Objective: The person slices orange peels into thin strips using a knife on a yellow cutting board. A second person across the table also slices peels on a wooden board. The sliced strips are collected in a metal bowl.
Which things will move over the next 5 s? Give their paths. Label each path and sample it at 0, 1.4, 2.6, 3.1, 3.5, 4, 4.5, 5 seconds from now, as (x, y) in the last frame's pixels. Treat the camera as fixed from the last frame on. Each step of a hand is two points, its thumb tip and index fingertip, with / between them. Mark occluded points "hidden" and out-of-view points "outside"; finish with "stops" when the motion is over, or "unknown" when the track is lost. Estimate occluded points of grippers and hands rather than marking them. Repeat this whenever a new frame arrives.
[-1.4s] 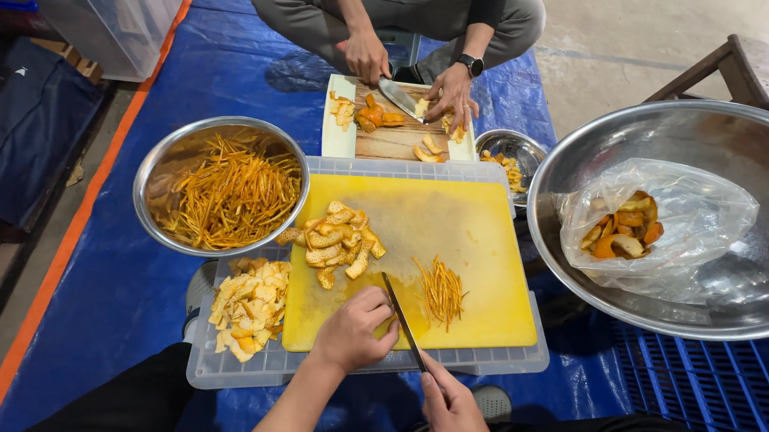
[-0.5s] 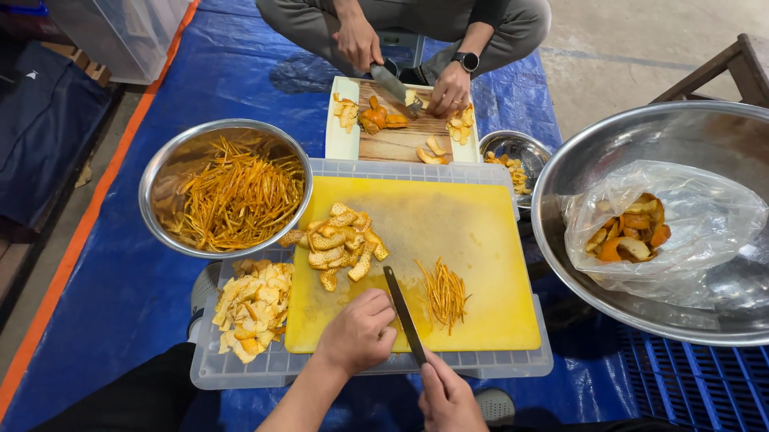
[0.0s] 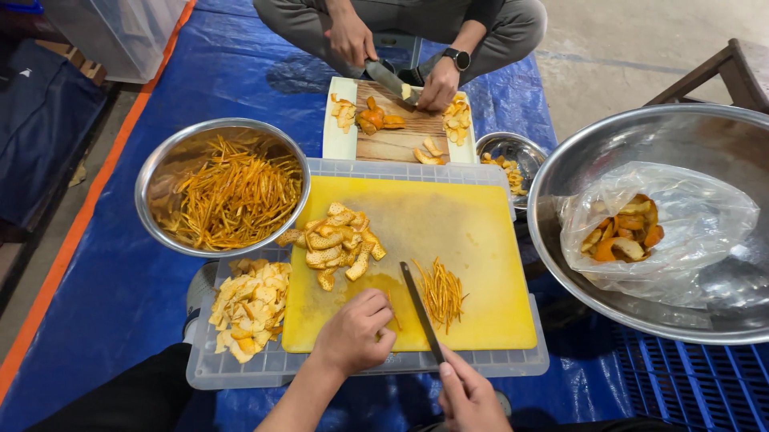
kitchen knife: (424, 322) (405, 331) (404, 336) (397, 319) (420, 322) (416, 301) (416, 309) (416, 302)
left hand: (378, 327)/(383, 324) (376, 327)/(385, 320) (384, 324)/(380, 325) (377, 327)/(375, 327) (384, 322)/(382, 320) (404, 304)/(401, 289) (415, 281)/(407, 282) (372, 262)/(373, 256)
right hand: (442, 367)/(436, 340) (421, 373)/(416, 350) (421, 377)/(416, 353) (409, 362)/(408, 339) (437, 364)/(427, 342) (435, 353)/(433, 325) (416, 358)/(421, 323) (420, 360)/(427, 332)

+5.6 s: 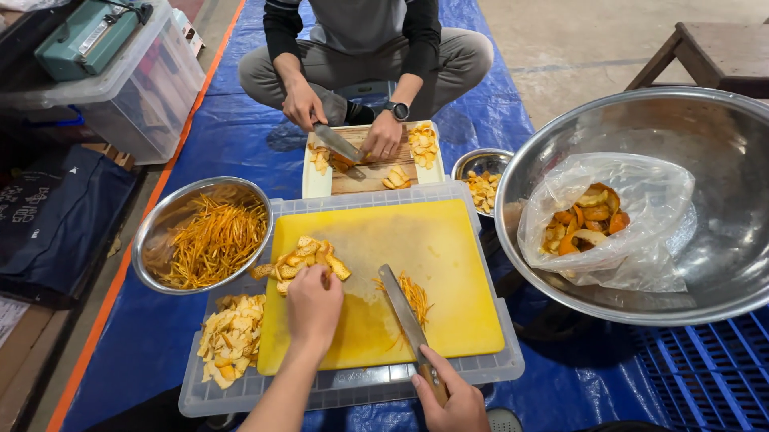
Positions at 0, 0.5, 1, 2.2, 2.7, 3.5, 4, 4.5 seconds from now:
kitchen knife: (408, 322) (408, 319) (389, 334) (399, 340) (399, 339) (400, 336) (394, 331) (390, 327)
piece of orange peel: (335, 265) (345, 286) (354, 307) (368, 306) stops
left hand: (330, 277)/(333, 281) (344, 266)/(338, 279) (350, 317)/(348, 314) (379, 329)/(371, 311) (374, 325)/(375, 313) (378, 324)/(379, 313) stops
right hand: (415, 379)/(423, 350) (412, 384)/(423, 351) (405, 391)/(403, 361) (420, 386)/(416, 364) unknown

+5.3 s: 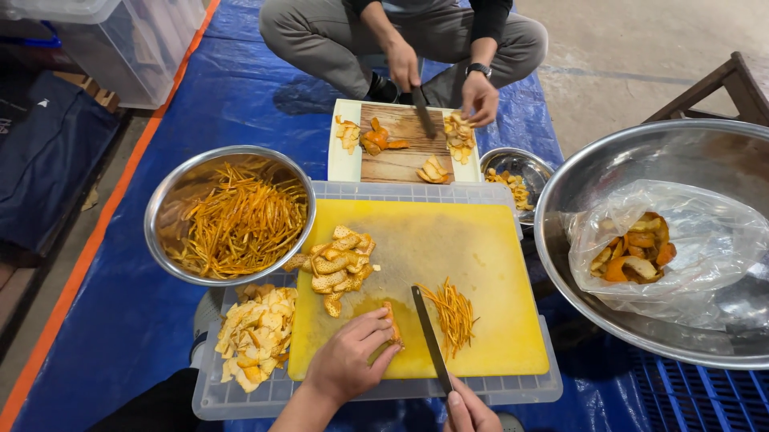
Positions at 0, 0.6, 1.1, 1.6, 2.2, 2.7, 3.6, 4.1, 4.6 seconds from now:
kitchen knife: (406, 343) (409, 344) (409, 344) (405, 346) (403, 337) (423, 342) (405, 352) (401, 332) (425, 345)

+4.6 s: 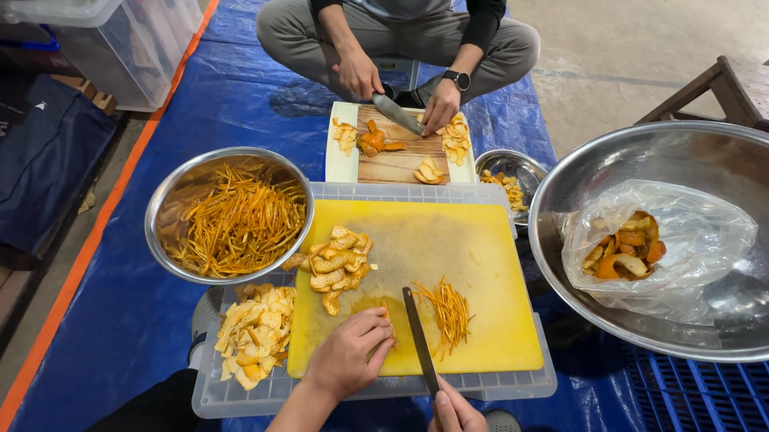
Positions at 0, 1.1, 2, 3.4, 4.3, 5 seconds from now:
kitchen knife: (422, 343) (396, 325) (413, 347) (419, 342) (403, 341) (416, 352)
right hand: (437, 393)/(427, 370) (409, 371)/(403, 348) (429, 397)/(421, 371) (437, 391)/(431, 365) (415, 389)/(412, 363) (438, 392)/(422, 375)

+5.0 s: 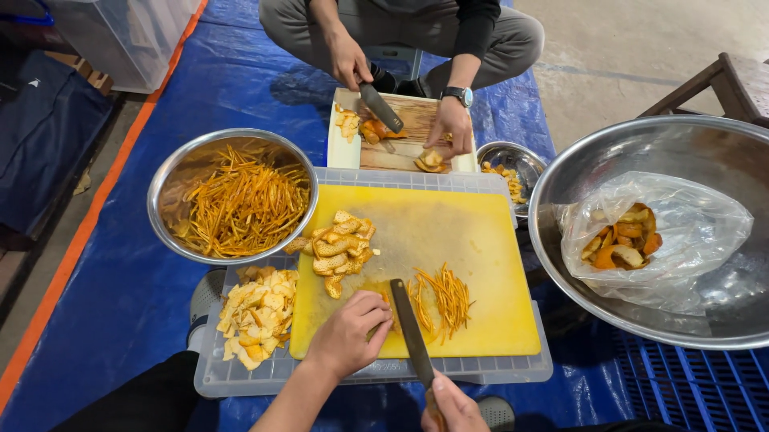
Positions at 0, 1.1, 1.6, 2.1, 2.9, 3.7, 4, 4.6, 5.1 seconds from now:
kitchen knife: (415, 338) (401, 328) (397, 311) (423, 338) (404, 332) (401, 332) (408, 345) (418, 323) (400, 327)
right hand: (436, 377)/(420, 361) (413, 376)/(410, 354) (407, 356)/(401, 333) (444, 388)/(434, 364) (417, 379)/(410, 353) (414, 381)/(408, 358) (426, 388)/(413, 373) (430, 369)/(424, 347) (413, 375)/(410, 350)

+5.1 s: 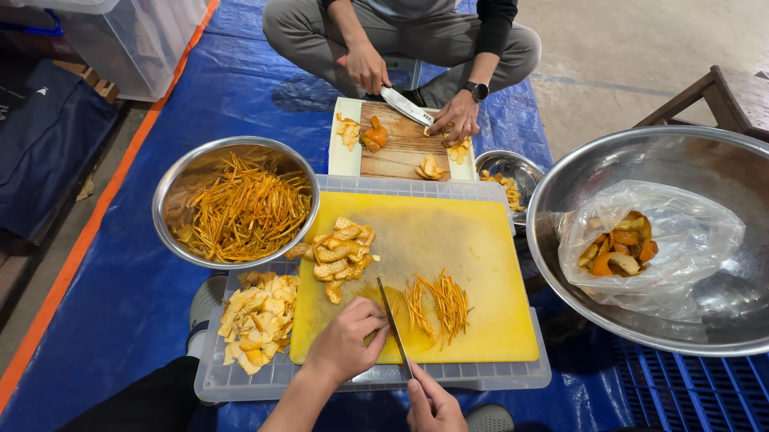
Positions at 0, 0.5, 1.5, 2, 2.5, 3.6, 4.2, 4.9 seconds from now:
kitchen knife: (398, 334) (393, 321) (393, 321) (408, 320) (395, 331) (390, 319) (413, 315) (431, 317)
left hand: (388, 326)/(388, 327) (388, 327)/(387, 328) (387, 328)/(384, 331) (389, 328)/(387, 329) (388, 328)/(386, 331) (387, 328)/(385, 331) (385, 328)/(382, 329) (412, 313)/(414, 306)
right hand: (410, 382)/(408, 357) (402, 363)/(396, 341) (408, 362)/(401, 342) (420, 364)/(417, 339) (408, 376)/(403, 353) (398, 366)/(395, 343) (422, 358)/(418, 336) (443, 370)/(445, 339)

